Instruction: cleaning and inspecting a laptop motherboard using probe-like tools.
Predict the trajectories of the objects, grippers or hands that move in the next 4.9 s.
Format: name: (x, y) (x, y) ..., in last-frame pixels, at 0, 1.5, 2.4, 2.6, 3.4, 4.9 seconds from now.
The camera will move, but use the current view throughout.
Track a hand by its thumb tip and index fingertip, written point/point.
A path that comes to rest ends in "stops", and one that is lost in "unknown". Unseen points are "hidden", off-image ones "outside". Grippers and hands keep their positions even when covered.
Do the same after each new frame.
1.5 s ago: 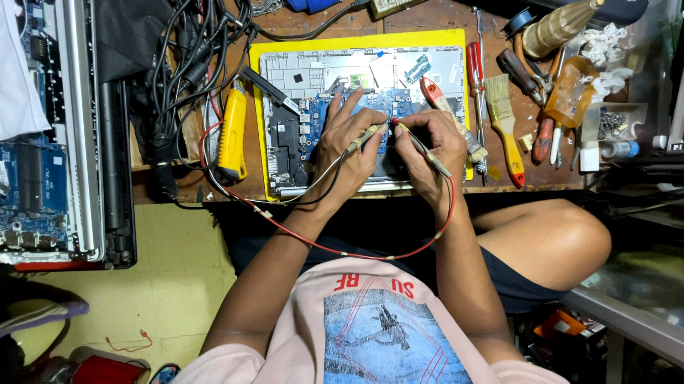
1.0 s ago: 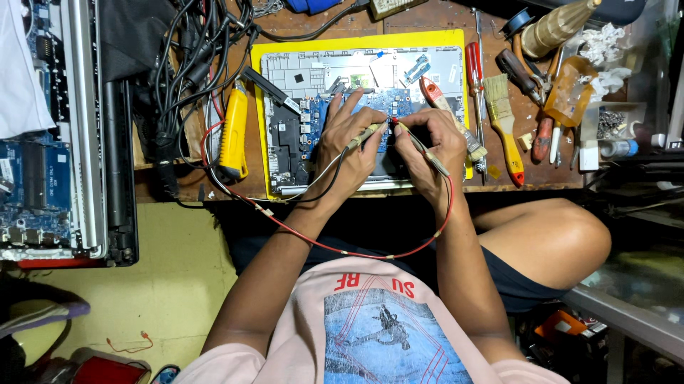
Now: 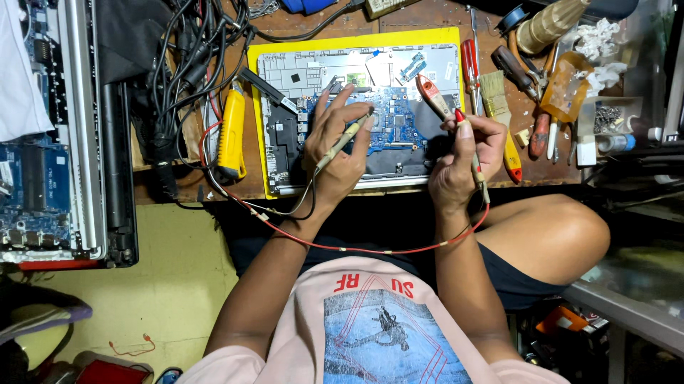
blue laptop motherboard: (372, 119) (372, 119) (372, 119) (372, 119) (372, 119) (351, 124)
taped test probe with black and white leads: (343, 141) (394, 159) (403, 163) (406, 160) (404, 162) (289, 149)
taped test probe with red tip and red lead: (473, 158) (459, 170) (479, 175) (475, 173) (469, 174) (439, 167)
left hand: (369, 121)/(368, 115) (415, 150)/(416, 141) (425, 155)/(424, 146) (426, 153)/(425, 145) (426, 153)/(426, 149) (306, 124)/(301, 103)
right hand: (467, 126)/(469, 118) (430, 146)/(433, 142) (448, 148)/(447, 149) (446, 148)/(445, 148) (443, 148)/(442, 148) (428, 136)/(425, 122)

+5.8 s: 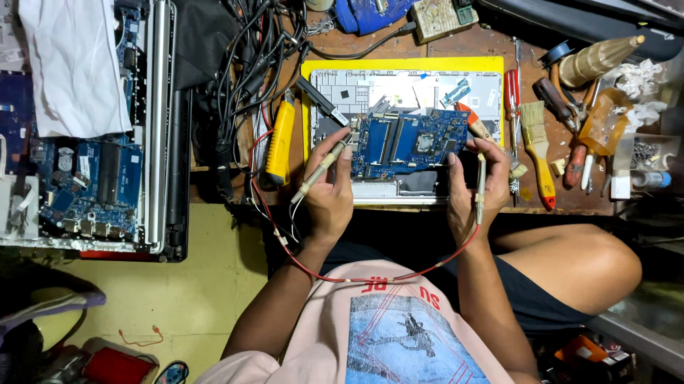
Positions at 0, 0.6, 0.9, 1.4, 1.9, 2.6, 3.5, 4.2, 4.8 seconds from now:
taped test probe with black and white leads: (320, 171) (321, 168) (307, 166) (305, 163) (304, 158) (322, 167) stops
taped test probe with red tip and red lead: (481, 187) (479, 186) (477, 186) (440, 202) (388, 189) (385, 178) stops
left hand: (344, 151)/(343, 132) (346, 151)/(343, 133) (336, 145)/(334, 132) (338, 145)/(341, 139) (333, 142)/(335, 137) (347, 149)/(350, 146) stops
right hand: (453, 154)/(478, 139) (456, 153)/(478, 140) (457, 153)/(474, 142) (421, 170)/(419, 153) (364, 167)/(369, 162) (364, 157)/(366, 150) stops

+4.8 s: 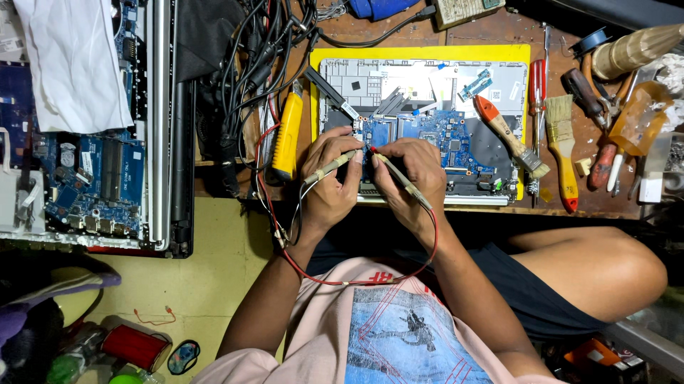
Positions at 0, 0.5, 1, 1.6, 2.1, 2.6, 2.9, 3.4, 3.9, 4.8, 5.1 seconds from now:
taped test probe with black and white leads: (331, 166) (332, 165) (331, 164) (330, 165) (330, 164) (330, 164) (326, 162) (327, 142) (329, 146) stops

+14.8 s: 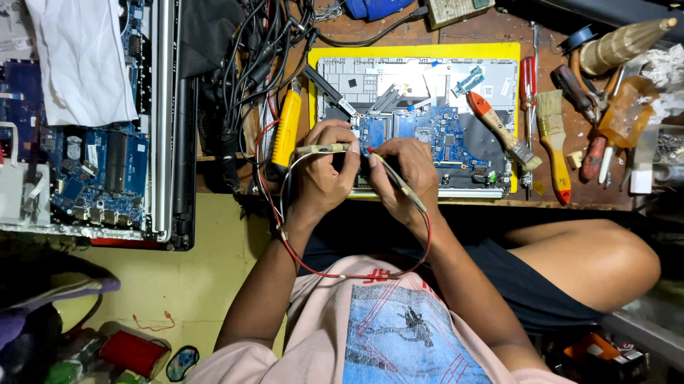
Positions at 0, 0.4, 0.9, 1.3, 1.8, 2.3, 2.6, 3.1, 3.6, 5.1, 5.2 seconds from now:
blue laptop motherboard: (415, 139) (417, 143) (418, 140) (415, 128) (429, 150) (426, 138) stops
taped test probe with black and white leads: (324, 149) (317, 152) (311, 151) (284, 158) (304, 171) (302, 164) (307, 158) (318, 161) (324, 161) (359, 119) (359, 120)
taped test probe with red tip and red lead: (399, 180) (478, 186) (471, 148) (517, 152) (503, 192) (493, 193) (487, 194) (527, 202) (472, 176) (429, 158) (427, 158)
left hand: (354, 143)/(354, 146) (349, 137)/(352, 133) (352, 135)/(355, 130) (318, 133)/(322, 122) (335, 153)/(336, 144) (338, 145)/(339, 136) (346, 138)/(348, 130) (353, 141)/(353, 133) (352, 142)/(353, 138) (389, 113)/(389, 110) (388, 115)/(391, 112)
right hand: (375, 157)/(378, 154) (465, 145)/(452, 134) (453, 141)/(471, 120) (484, 126)/(494, 120) (484, 167)/(478, 161) (477, 169)/(471, 152) (477, 164)/(472, 152) (559, 199)/(534, 155) (455, 148)/(469, 133) (415, 143)/(415, 127) (413, 143)/(416, 128)

